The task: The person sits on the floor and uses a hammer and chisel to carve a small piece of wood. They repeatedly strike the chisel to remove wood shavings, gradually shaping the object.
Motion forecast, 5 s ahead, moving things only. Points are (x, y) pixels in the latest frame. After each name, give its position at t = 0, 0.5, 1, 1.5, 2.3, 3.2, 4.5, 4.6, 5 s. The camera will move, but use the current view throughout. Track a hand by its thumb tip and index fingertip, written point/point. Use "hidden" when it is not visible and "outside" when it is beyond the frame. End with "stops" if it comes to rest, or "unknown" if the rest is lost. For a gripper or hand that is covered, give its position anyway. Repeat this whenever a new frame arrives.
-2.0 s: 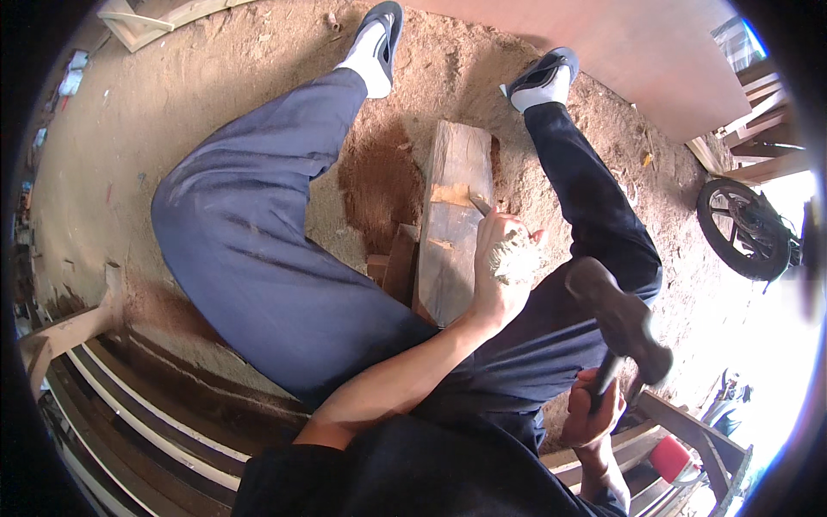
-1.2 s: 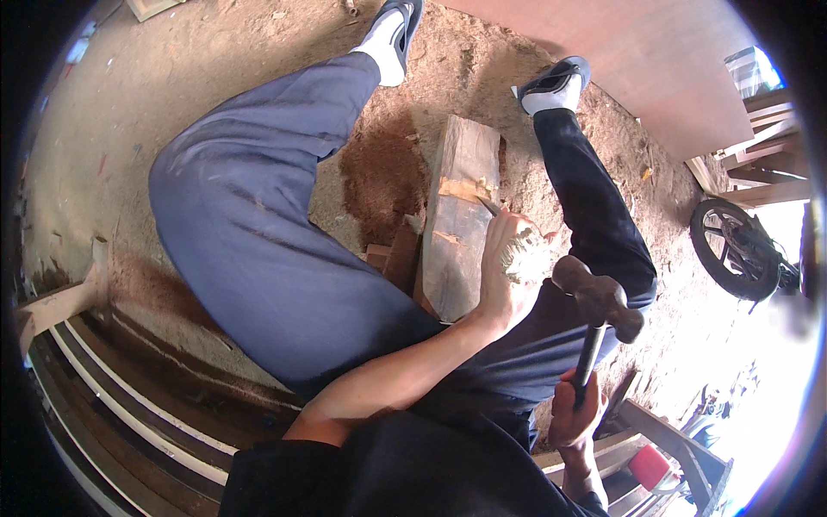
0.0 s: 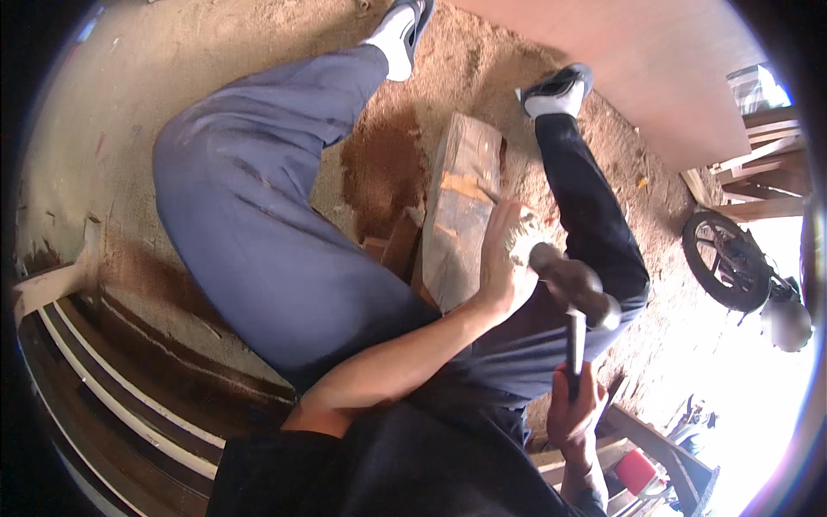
ball-peen hammer: (575, 323) (635, 357) (608, 355) (602, 315) (638, 321) (612, 278) (597, 275) (608, 280) (595, 275)
chisel with frayed wooden handle: (514, 227) (517, 227) (517, 225) (519, 217) (527, 210) (522, 207) (527, 206) (526, 211) (530, 247)
left hand: (529, 217)/(532, 216) (534, 220)/(536, 213) (535, 221)/(535, 211) (555, 219)/(540, 212) (555, 207)/(538, 203) (552, 206)/(536, 206) (548, 215)/(532, 188) (549, 216)/(534, 196) (561, 265)/(551, 250)
right hand: (560, 371)/(565, 369) (585, 381)/(579, 383) (560, 367)/(564, 366) (567, 365)/(567, 366) (580, 349)/(577, 350) (575, 341)/(573, 342) (571, 331)/(569, 336) (577, 328)/(573, 333) (564, 307)/(562, 310)

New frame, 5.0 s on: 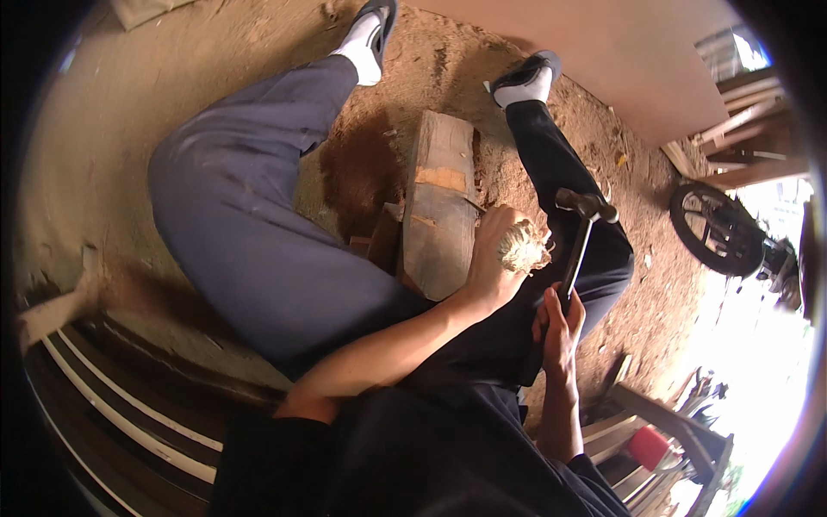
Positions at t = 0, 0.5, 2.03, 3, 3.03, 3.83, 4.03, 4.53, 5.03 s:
ball-peen hammer: (578, 253) (558, 260) (548, 259) (549, 252) (548, 252) (615, 294) (602, 331) (574, 294) (592, 322)
left hand: (541, 246)/(530, 233) (535, 247)/(521, 248) (545, 250)/(530, 246) (548, 234)/(530, 230) (548, 233)/(529, 230) (551, 235)/(536, 231) (544, 236)/(532, 232) (520, 208)/(520, 227) (521, 213)/(522, 224)
right hand: (550, 288)/(549, 291) (536, 286)/(534, 292) (528, 291)/(530, 294) (530, 282)/(531, 285) (530, 282)/(532, 285) (580, 323)/(567, 324) (569, 342)/(568, 348) (556, 335)/(561, 342) (563, 352)/(559, 359)

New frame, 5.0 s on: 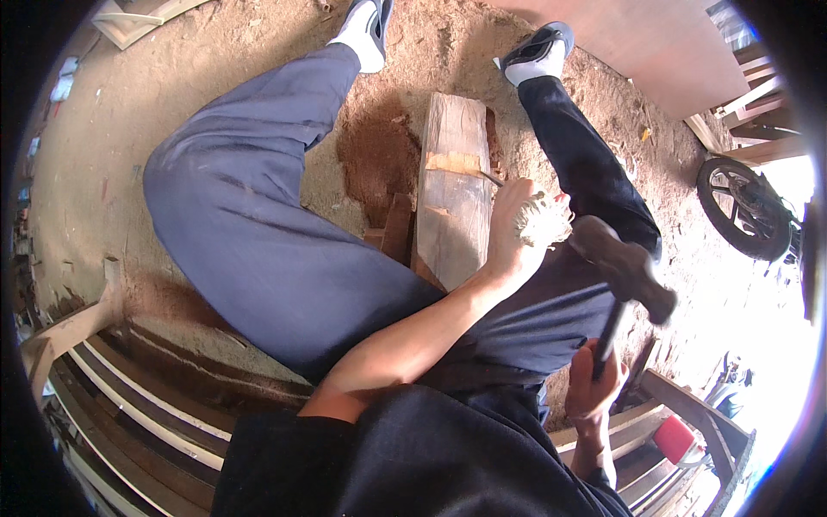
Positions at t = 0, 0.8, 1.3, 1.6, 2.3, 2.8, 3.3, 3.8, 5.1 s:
ball-peen hammer: (616, 314) (630, 304) (648, 299) (688, 302) (691, 285) (656, 297) (618, 267) (667, 309) (627, 301)
chisel with frayed wooden handle: (529, 207) (532, 200) (538, 183) (542, 182) (539, 185) (537, 185) (535, 194) stops
left hand: (538, 195)/(540, 208) (569, 204)/(555, 198) (571, 195)/(556, 168) (561, 187)/(551, 158) (572, 192)/(554, 174) (566, 192)/(549, 166) (565, 196)/(552, 180) (564, 198)/(548, 180) (564, 204)/(547, 193)
right hand: (585, 347)/(581, 354) (591, 344)/(582, 350) (604, 341)/(597, 347) (623, 324)/(612, 333) (632, 327)/(622, 330) (599, 322)/(596, 328) (593, 319)/(589, 325) (607, 332)/(596, 339) (584, 331)/(579, 335)

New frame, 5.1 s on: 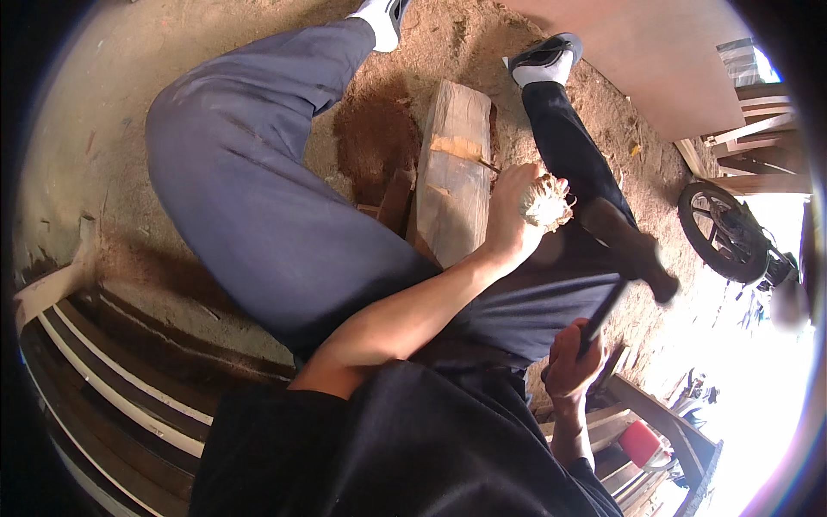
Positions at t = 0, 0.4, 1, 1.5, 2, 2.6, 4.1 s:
ball-peen hammer: (611, 297) (606, 306) (620, 311) (665, 305) (666, 299) (630, 258) (597, 259)
chisel with frayed wooden handle: (529, 190) (528, 191) (530, 191) (529, 176) (532, 173) (533, 170) (528, 183)
left hand: (559, 200)/(544, 188) (561, 194)/(543, 196) (550, 192)/(544, 196) (544, 189)/(546, 162) (559, 183)/(549, 176) (562, 184)/(549, 170) (562, 202)/(547, 179)
right hand: (569, 322)/(563, 326) (563, 323)/(560, 324) (568, 326)/(561, 333) (608, 332)/(600, 336) (608, 318)/(595, 327) (594, 302)/(589, 307) (572, 293)/(567, 302)

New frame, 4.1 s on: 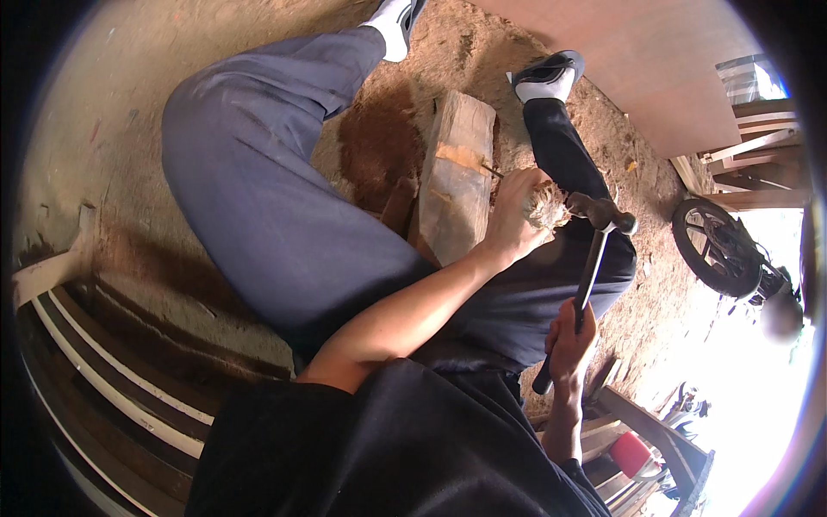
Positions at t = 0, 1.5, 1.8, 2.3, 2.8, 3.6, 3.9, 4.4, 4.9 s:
ball-peen hammer: (592, 269) (604, 290) (572, 278) (603, 306) (605, 302) (605, 308) (577, 276) (611, 288) (606, 278)
left hand: (559, 213)/(546, 191) (547, 205)/(533, 180) (548, 218)/(538, 184) (544, 223)/(531, 175) (544, 212)/(540, 176) (545, 206)/(541, 181) (532, 184)/(527, 183) (540, 190)/(537, 180) (543, 195)/(534, 190)
right hand: (567, 302)/(561, 311) (574, 320)/(565, 327) (555, 320)/(554, 326) (572, 330)/(561, 336) (566, 321)/(560, 323) (568, 322)/(562, 320) (559, 311)/(555, 319) (564, 308)/(561, 316) (593, 294)/(581, 311)

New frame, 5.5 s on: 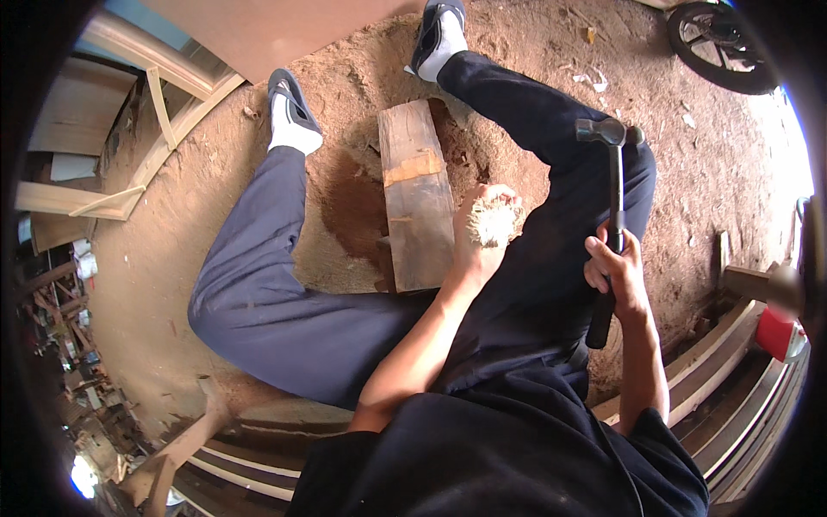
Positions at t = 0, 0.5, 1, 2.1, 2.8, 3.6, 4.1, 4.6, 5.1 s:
ball-peen hammer: (615, 213) (609, 200) (607, 199) (602, 195) (600, 201) (606, 208) (585, 202) stops
chisel with frayed wooden handle: (488, 213) (465, 223) (447, 208) (442, 197) (405, 202) (390, 205) (376, 193) (403, 196) (485, 216)
left hand: (513, 206)/(514, 195) (496, 209)/(495, 201) (483, 196)/(467, 204) (474, 186)/(457, 193) (422, 186)/(413, 180) (416, 192)/(408, 187) (407, 175)/(402, 180) (428, 182)/(424, 180) (512, 213)/(506, 204)
right hand: (588, 237)/(602, 240) (589, 235)/(600, 240) (587, 235)/(600, 243) (584, 229)/(597, 242) (581, 232)/(590, 239) (586, 232)/(590, 236) (566, 230)/(567, 226) (562, 226)/(558, 219) (572, 219)/(565, 213)

